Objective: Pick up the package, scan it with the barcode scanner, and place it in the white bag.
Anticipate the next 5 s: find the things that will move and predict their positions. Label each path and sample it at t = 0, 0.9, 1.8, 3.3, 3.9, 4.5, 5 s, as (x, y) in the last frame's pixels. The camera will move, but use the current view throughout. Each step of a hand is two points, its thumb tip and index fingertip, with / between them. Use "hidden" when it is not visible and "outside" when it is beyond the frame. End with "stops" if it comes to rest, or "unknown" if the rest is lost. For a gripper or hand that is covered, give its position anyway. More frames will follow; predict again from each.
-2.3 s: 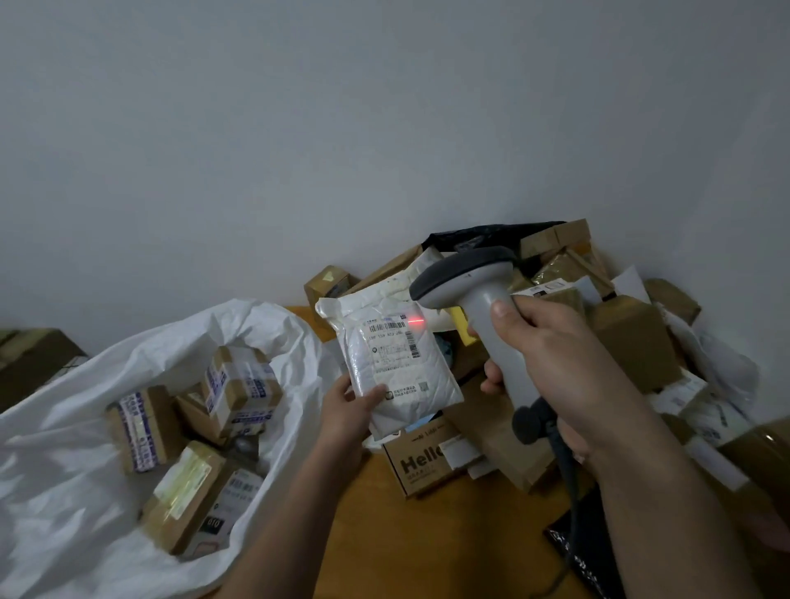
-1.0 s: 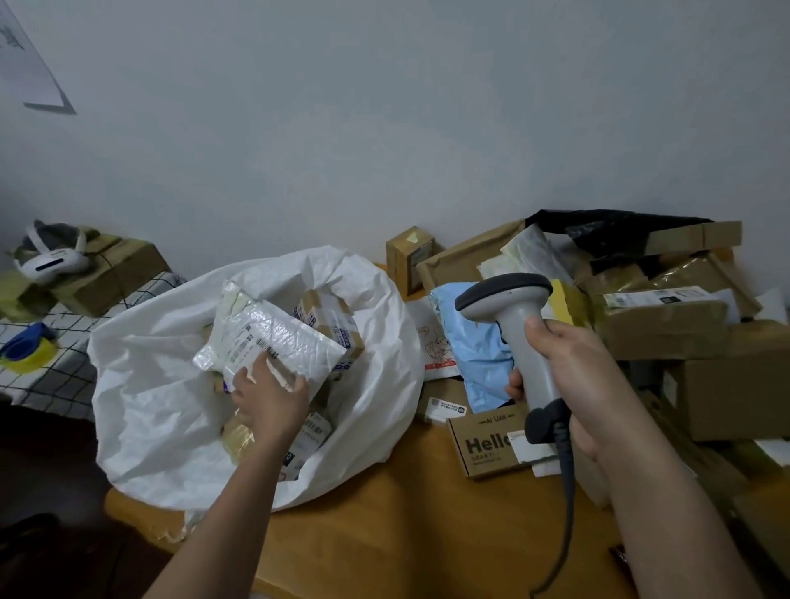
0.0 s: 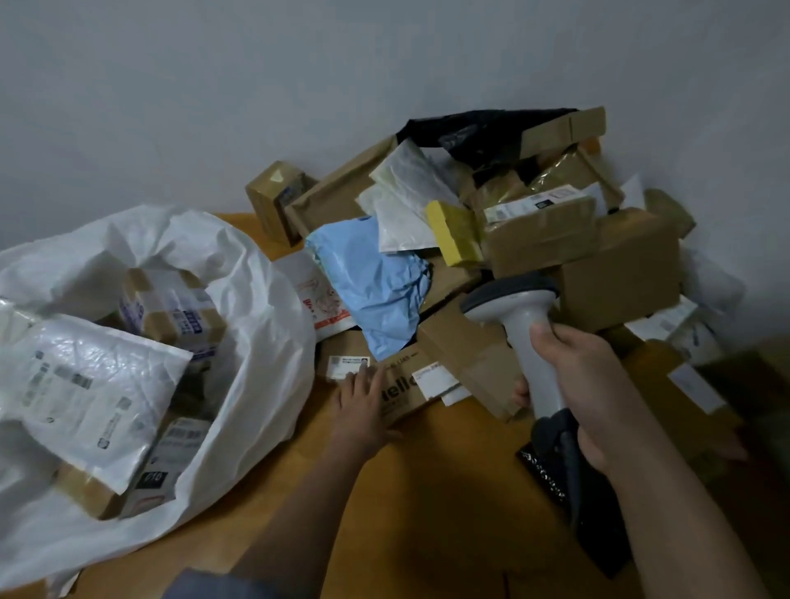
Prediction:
handheld barcode scanner: (525, 327) (523, 298) (557, 269) (496, 257) (393, 273) (341, 289) (499, 282)
brown box printed Hello: (405, 383) (393, 353) (449, 304) (330, 277) (135, 271) (70, 323) (89, 325)
left hand: (400, 431)/(380, 359) (333, 344)/(359, 369) (415, 374)/(420, 353) (310, 323)/(313, 312) (137, 329)/(65, 331) (135, 352)/(103, 344) (283, 316)/(286, 295)
right hand: (531, 318)/(509, 338) (523, 281)/(507, 297) (489, 283)/(554, 257) (506, 242)/(472, 281) (394, 259)/(380, 302) (343, 276)/(329, 309) (500, 266)/(477, 290)

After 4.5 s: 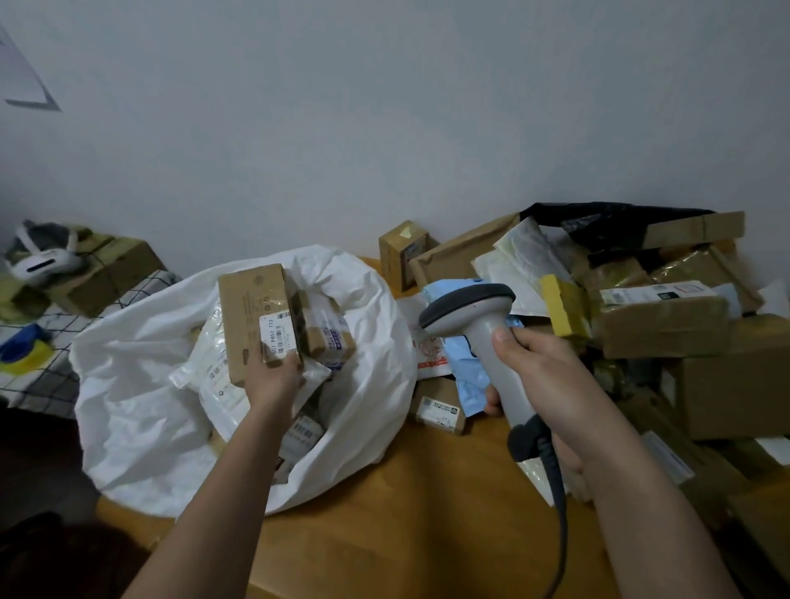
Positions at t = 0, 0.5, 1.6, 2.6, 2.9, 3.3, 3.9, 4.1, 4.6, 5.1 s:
handheld barcode scanner: (486, 336) (623, 359) outside (746, 377) (738, 363) (728, 342) (730, 335) (680, 331) (472, 342) (399, 377)
brown box printed Hello: (259, 321) (278, 326) stops
flat brown box with large 010 label: (610, 447) (610, 447) (607, 423) (630, 349) (577, 332) (536, 343) (532, 343) (494, 335) (305, 327) (299, 328)
left hand: (290, 353)/(268, 342) (407, 349)/(411, 332) (553, 463)/(536, 439) (565, 369)/(566, 373) (542, 381)/(512, 345) (506, 374)/(490, 352) (504, 376)/(490, 353) (455, 359)/(445, 342) (278, 323)/(263, 305) (274, 310)/(275, 301)
right hand: (491, 327)/(473, 350) (625, 344)/(599, 362) outside/(762, 428) (682, 364)/(720, 377) (734, 352)/(704, 365) (736, 340)/(698, 355) (743, 333)/(702, 349) (664, 330)/(648, 340) (440, 356)/(463, 341) (368, 380)/(407, 372)

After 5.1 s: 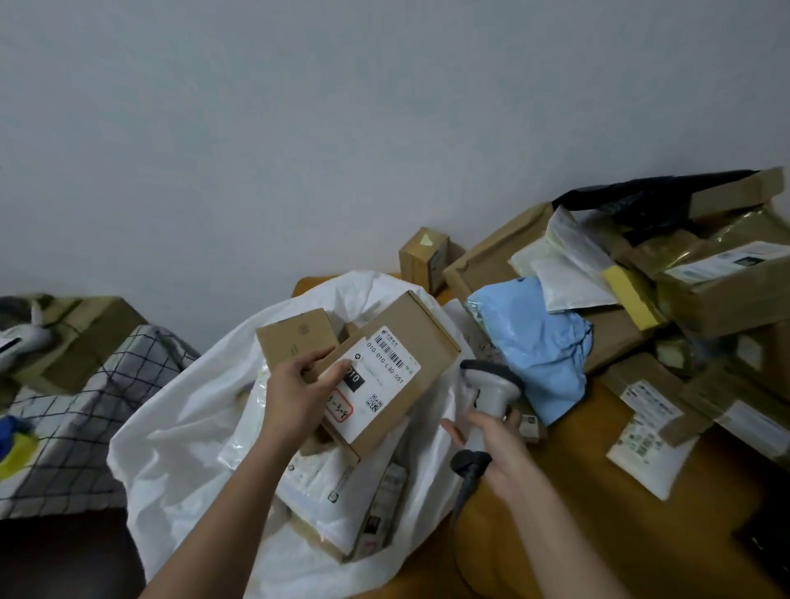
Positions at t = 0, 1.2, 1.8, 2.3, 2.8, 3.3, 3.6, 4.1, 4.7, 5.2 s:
handheld barcode scanner: (486, 401) (583, 399) (567, 373) (687, 370) outside outside outside outside (754, 299) (636, 322)
large white woven bag: (296, 438) (325, 445) (316, 435) (300, 436) stops
flat brown box with large 010 label: (383, 373) (384, 399) (406, 405) stops
small white envelope: (650, 453) (650, 453) (650, 453) (650, 453) (653, 453) (636, 446) (604, 381) (564, 320) (544, 314) (488, 336)
left hand: (346, 358)/(342, 346) (357, 384)/(357, 364) (398, 369)/(388, 349) (571, 406)/(574, 400) (652, 468)/(608, 451) (633, 450)/(604, 436) (587, 387)/(585, 380) (553, 333)/(541, 318) (528, 325)/(515, 308) (474, 349)/(461, 331)
right hand: (457, 413)/(489, 393) (528, 394)/(587, 400) (528, 391)/(571, 371) (657, 383)/(684, 363) (784, 408)/outside outside (789, 364)/(770, 364) outside/(787, 341) (779, 291)/(741, 324) (646, 313)/(626, 344)

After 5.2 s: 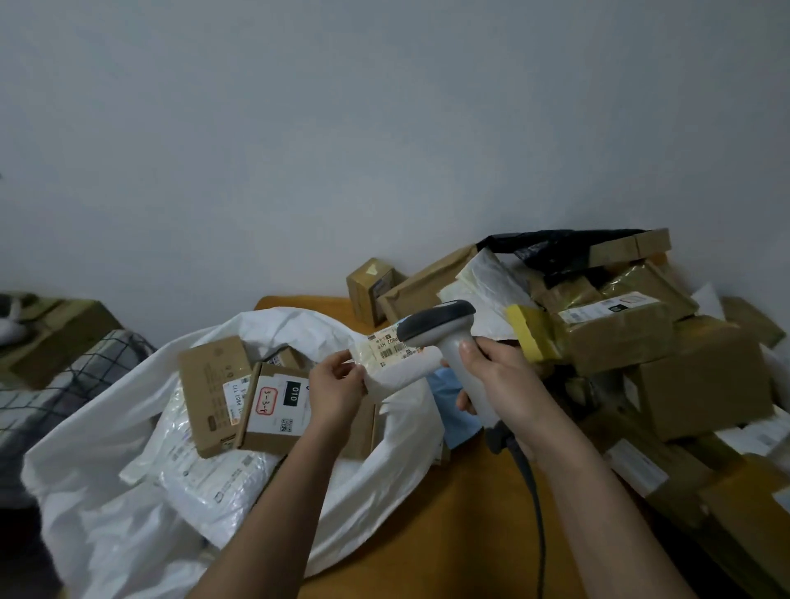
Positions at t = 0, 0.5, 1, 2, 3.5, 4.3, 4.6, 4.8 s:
handheld barcode scanner: (453, 346) (453, 366) (509, 384) (715, 384) (622, 382) (645, 359) (626, 363) (562, 385)
small white envelope: (395, 358) (274, 359) (304, 351) (348, 386) stops
small brown box with barcode sticker: hidden hidden hidden (550, 432) (505, 403) (432, 365) (420, 367) (340, 379)
left hand: (358, 365)/(354, 349) (230, 356)/(225, 343) (304, 366)/(299, 364) (569, 502)/(578, 461) (514, 440)/(475, 375) (450, 402)/(396, 371) (433, 408)/(376, 379) (353, 421)/(288, 404)
right hand: (459, 338)/(445, 363) (460, 353)/(444, 374) (517, 368)/(497, 386) (723, 376)/(696, 385) (599, 391)/(603, 391) (668, 341)/(623, 380) (641, 344)/(596, 382) (573, 367)/(545, 398)

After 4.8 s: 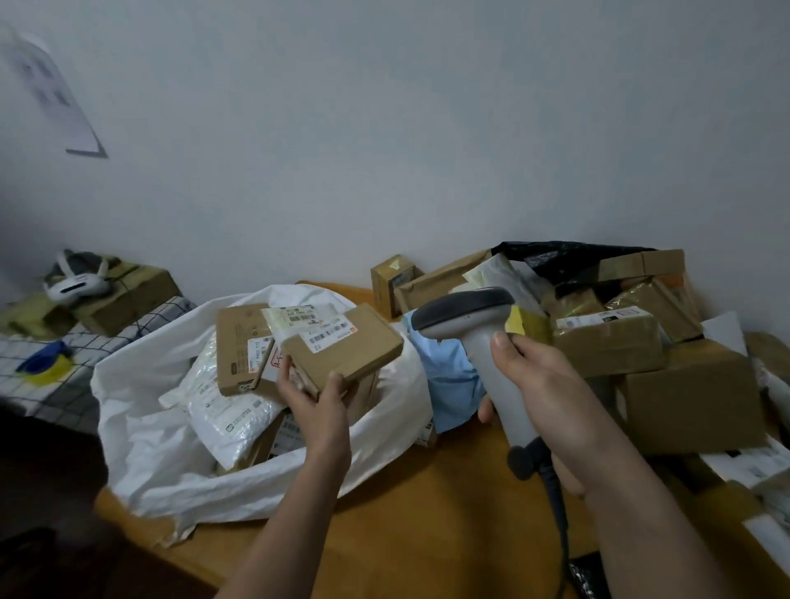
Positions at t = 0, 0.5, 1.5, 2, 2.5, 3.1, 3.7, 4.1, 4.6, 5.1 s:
handheld barcode scanner: (483, 342) (385, 363) (574, 355) outside outside (730, 369) (615, 339) (582, 333) (507, 343) (444, 367)
small brown box with barcode sticker: (341, 348) (169, 392) (187, 394) stops
tape-wrapped brown box with 010 label: (607, 341) (607, 341) (607, 341) (610, 341) (610, 337) (619, 335) (485, 341) (450, 350) (377, 348) (223, 319)
left hand: (338, 375)/(288, 352) (172, 414)/(119, 427) (347, 357)/(353, 357) (560, 342)/(545, 340) (578, 331)/(574, 342) (589, 314)/(562, 329) (487, 372)/(441, 335) (457, 381)/(411, 343) (373, 366)/(346, 350) (223, 322)/(211, 328)
right hand: (492, 328)/(469, 352) (391, 348)/(375, 376) (586, 338)/(555, 358) outside outside/(782, 367) (689, 355)/(691, 366) (625, 327)/(588, 353) (591, 319)/(554, 345) (516, 331)/(492, 357) (402, 383)/(424, 380)

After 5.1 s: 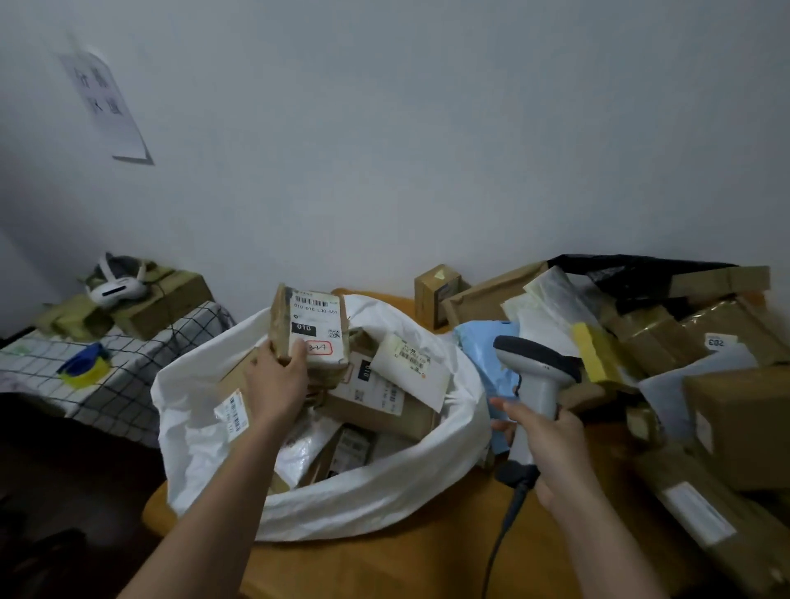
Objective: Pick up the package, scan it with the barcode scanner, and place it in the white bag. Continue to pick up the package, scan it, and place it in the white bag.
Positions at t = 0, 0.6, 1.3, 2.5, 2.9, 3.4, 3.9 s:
handheld barcode scanner: (535, 389) (498, 393) (467, 331) (417, 305) (410, 218) (425, 143) (462, 236)
large white woven bag: (321, 420) (310, 431) (319, 411) (329, 419) (303, 365) (297, 333) (304, 355)
tape-wrapped brown box with 010 label: (310, 331) (333, 312) (260, 310) (207, 243) stops
left hand: (297, 333)/(280, 337) (331, 331)/(322, 325) (317, 351)/(318, 337) (194, 363)/(195, 382) (181, 261)/(192, 269) (176, 236)/(192, 254) (193, 278)/(202, 293)
right hand: (491, 404)/(509, 401) (469, 401)/(502, 395) (420, 339)/(473, 331) (382, 324)/(425, 305) (378, 238)/(421, 212) (381, 169)/(439, 138) (417, 250)/(474, 241)

